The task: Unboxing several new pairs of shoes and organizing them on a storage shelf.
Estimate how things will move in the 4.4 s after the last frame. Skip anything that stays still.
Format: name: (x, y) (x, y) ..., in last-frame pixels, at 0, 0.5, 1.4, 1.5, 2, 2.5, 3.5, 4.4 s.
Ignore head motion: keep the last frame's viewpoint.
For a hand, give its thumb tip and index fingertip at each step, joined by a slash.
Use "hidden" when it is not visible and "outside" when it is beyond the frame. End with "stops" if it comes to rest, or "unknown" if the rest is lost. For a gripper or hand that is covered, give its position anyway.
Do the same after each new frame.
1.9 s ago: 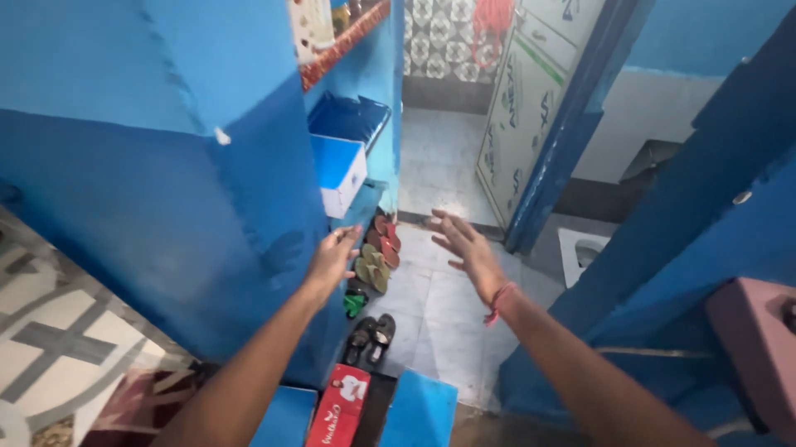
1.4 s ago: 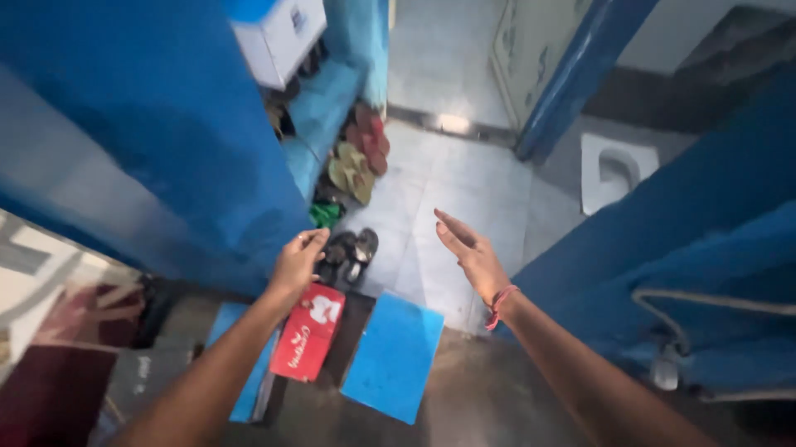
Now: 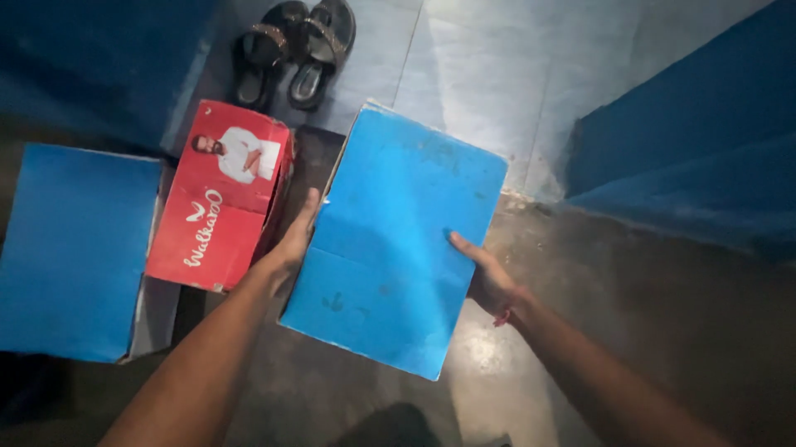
light blue and white shoebox: (396, 241) (416, 243) hidden hidden hidden hidden hidden hidden
left hand: (308, 190)/(346, 200) (310, 176)/(368, 195) unknown
right hand: (456, 235)/(437, 236) (496, 238)/(464, 235) unknown

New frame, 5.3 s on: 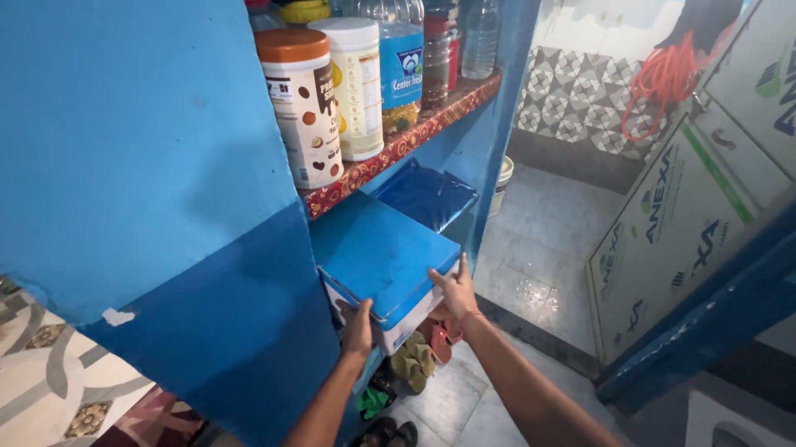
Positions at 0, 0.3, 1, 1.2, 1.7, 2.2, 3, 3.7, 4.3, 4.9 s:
light blue and white shoebox: (384, 263) (374, 256) (357, 246) (357, 249) (358, 251) (360, 244) (380, 241) stops
left hand: (368, 300)/(355, 303) (394, 296)/(332, 278) (350, 293)/(355, 262) (349, 311)/(352, 266) (353, 317)/(352, 264) (369, 310)/(362, 255) (367, 263)/(371, 243) (370, 345)/(385, 324) outside outside
right hand: (430, 272)/(462, 254) (405, 285)/(424, 261) (372, 293)/(384, 260) (376, 307)/(387, 284) (351, 343)/(344, 320) (386, 308)/(382, 297) (438, 251)/(435, 242) (485, 381)/(473, 344) outside outside

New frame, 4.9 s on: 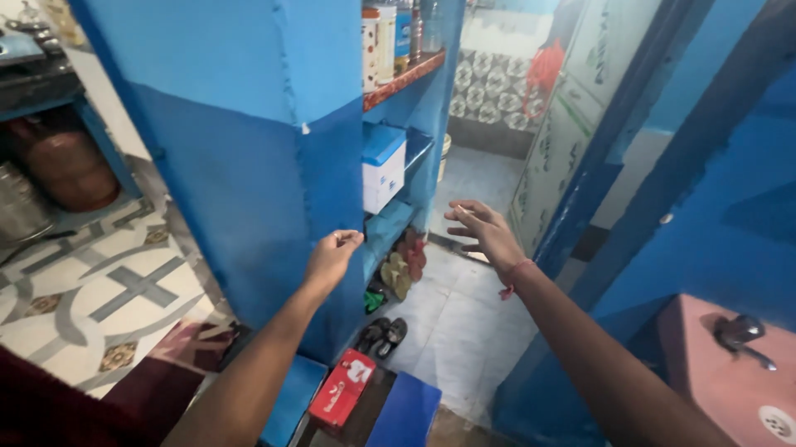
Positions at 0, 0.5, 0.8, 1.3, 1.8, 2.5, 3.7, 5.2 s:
dark blue and white shoebox: (404, 412) (404, 412) (404, 412) (404, 412) (404, 412) (404, 412) (404, 412) (414, 429)
left hand: (360, 235)/(358, 237) (293, 259)/(295, 258) (268, 266)/(274, 265) (336, 286)/(343, 281) (390, 276)/(396, 272) (331, 297)/(336, 294) (259, 297)/(268, 296) (380, 438)/(369, 441)
right hand: (460, 208)/(450, 205) (403, 233)/(395, 227) (412, 241)/(404, 236) (481, 272)/(468, 264) (529, 283)/(516, 278) (479, 287)/(467, 281) (386, 286)/(398, 267) (444, 446)/outside

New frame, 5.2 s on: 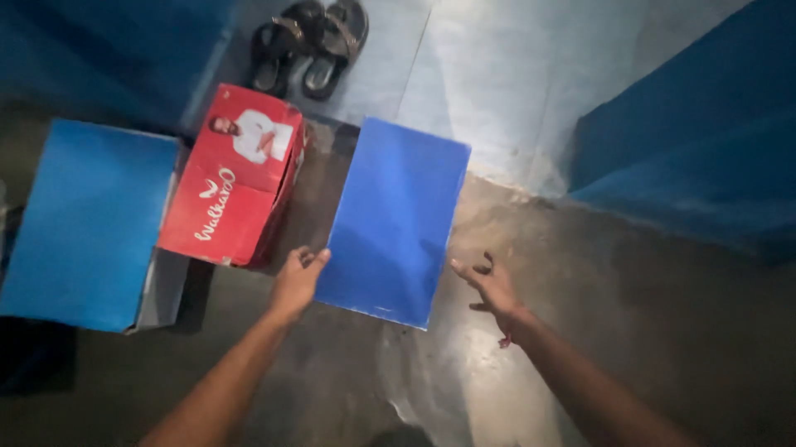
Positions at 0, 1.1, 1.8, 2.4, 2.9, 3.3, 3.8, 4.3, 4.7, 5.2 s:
dark blue and white shoebox: (393, 222) (423, 219) hidden hidden hidden hidden hidden hidden hidden hidden
left hand: (328, 255)/(312, 254) (352, 248)/(361, 249) unknown
right hand: (456, 266)/(490, 253) (477, 279)/(482, 255) unknown

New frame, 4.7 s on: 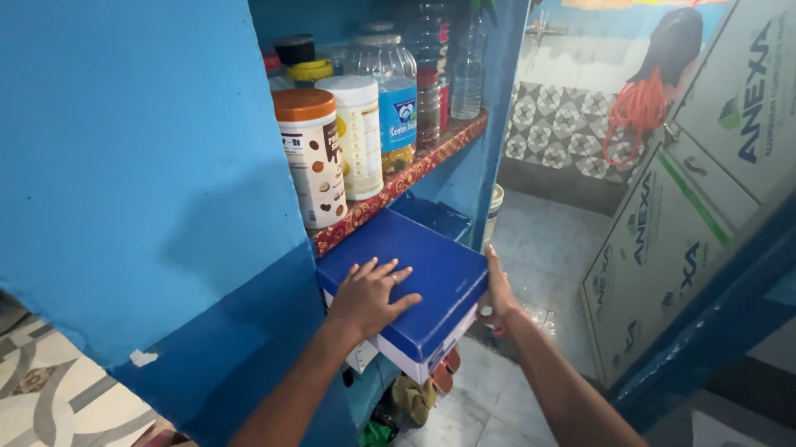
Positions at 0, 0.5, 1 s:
dark blue and white shoebox: (404, 286) (390, 277) (382, 253)
left hand: (415, 293)/(406, 267) (417, 309)/(417, 248) (398, 281)/(409, 250)
right hand: (491, 248)/(469, 275) (447, 270)/(438, 255) (390, 297)/(417, 252)

